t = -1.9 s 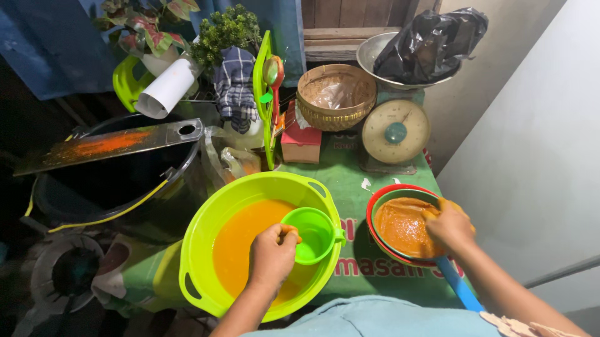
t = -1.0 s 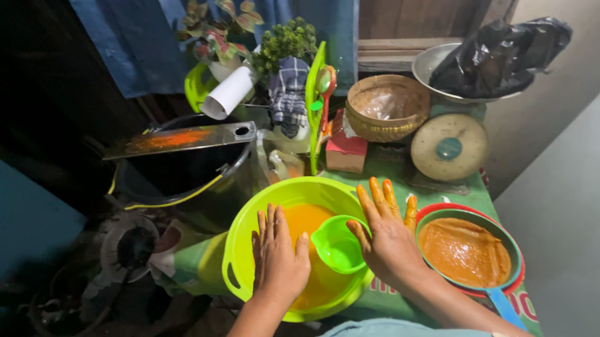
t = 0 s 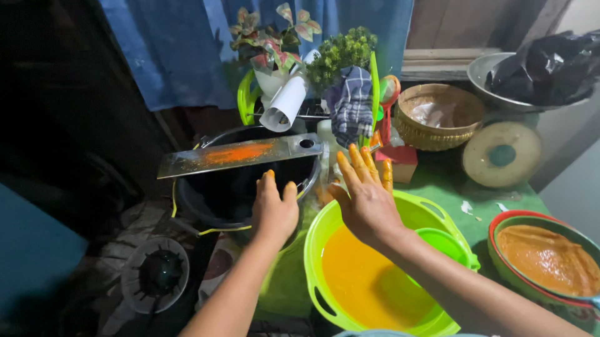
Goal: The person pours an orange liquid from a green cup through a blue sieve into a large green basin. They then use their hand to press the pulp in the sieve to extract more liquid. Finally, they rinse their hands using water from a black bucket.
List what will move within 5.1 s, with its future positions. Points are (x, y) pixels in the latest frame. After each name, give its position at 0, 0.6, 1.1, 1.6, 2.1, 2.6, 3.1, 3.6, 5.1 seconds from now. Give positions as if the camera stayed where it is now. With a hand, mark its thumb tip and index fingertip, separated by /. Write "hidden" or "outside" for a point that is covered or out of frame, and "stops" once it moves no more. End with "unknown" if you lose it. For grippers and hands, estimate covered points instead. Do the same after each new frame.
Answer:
green plastic measuring cup: (439, 255) (439, 255) (439, 255) (439, 255) (439, 255) (439, 255) (439, 255) (421, 256) (402, 236)
long flat metal grater: (241, 154) (248, 157) (247, 158) (251, 153) (309, 148) (429, 194) (519, 229) (518, 235) (456, 248)
left hand: (292, 183)/(268, 170) (257, 167)/(257, 172) (247, 161)/(253, 156) (251, 158)/(255, 155) (307, 157)/(306, 152) (408, 194)/(408, 184) (461, 216)/(455, 221) (412, 267)/(394, 261) (366, 233)/(371, 234)
right hand: (333, 188)/(342, 154) (330, 168)/(326, 167) (341, 170)/(335, 170) (350, 171)/(346, 174) (426, 169)/(418, 178) (526, 223)/(504, 222) (562, 252)/(544, 239) (551, 254)/(537, 244) (480, 260)/(470, 256)

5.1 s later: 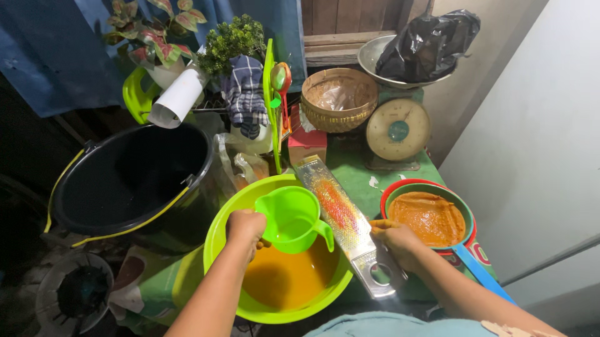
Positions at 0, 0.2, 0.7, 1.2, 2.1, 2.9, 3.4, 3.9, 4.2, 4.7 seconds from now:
green plastic measuring cup: (291, 219) (295, 215) (298, 228) (300, 190) (138, 152) (150, 204) (158, 206) (163, 205) (160, 206) (167, 208)
left hand: (260, 220)/(265, 221) (264, 213)/(270, 214) (272, 207)/(280, 206) (280, 200)/(257, 203) (115, 166)/(123, 175) (145, 209)/(141, 201) (149, 213)/(147, 206) (156, 208)/(153, 204) (152, 210)/(151, 204) (157, 210)/(159, 203)
right hand: (371, 231)/(365, 227) (372, 220)/(370, 219) (313, 203)/(333, 221) (314, 187)/(330, 209) (280, 163)/(279, 204) (281, 168)/(279, 208) (227, 169)/(234, 172) (166, 192)/(181, 166) (159, 179)/(173, 156) (160, 167)/(173, 150)

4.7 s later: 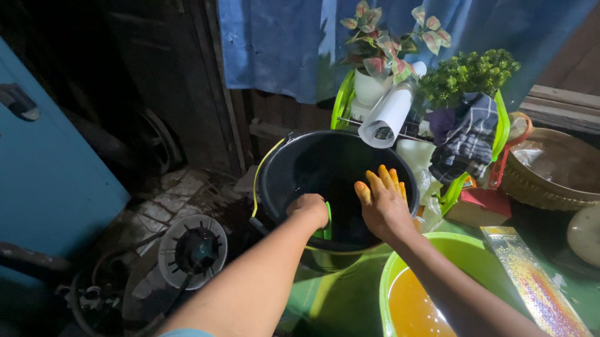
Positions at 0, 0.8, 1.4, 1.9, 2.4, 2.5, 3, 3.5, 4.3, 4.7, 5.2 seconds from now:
green plastic measuring cup: (323, 221) (341, 195) (408, 191) (528, 244) outside outside outside outside outside outside outside
left hand: (316, 219)/(315, 212) (328, 193)/(319, 201) (383, 195)/(373, 204) (496, 244)/(481, 251) outside/(586, 299) outside outside outside outside outside outside
right hand: (358, 186)/(370, 172) (384, 192)/(399, 166) (460, 225)/(483, 188) (581, 293)/outside outside outside outside outside outside outside outside

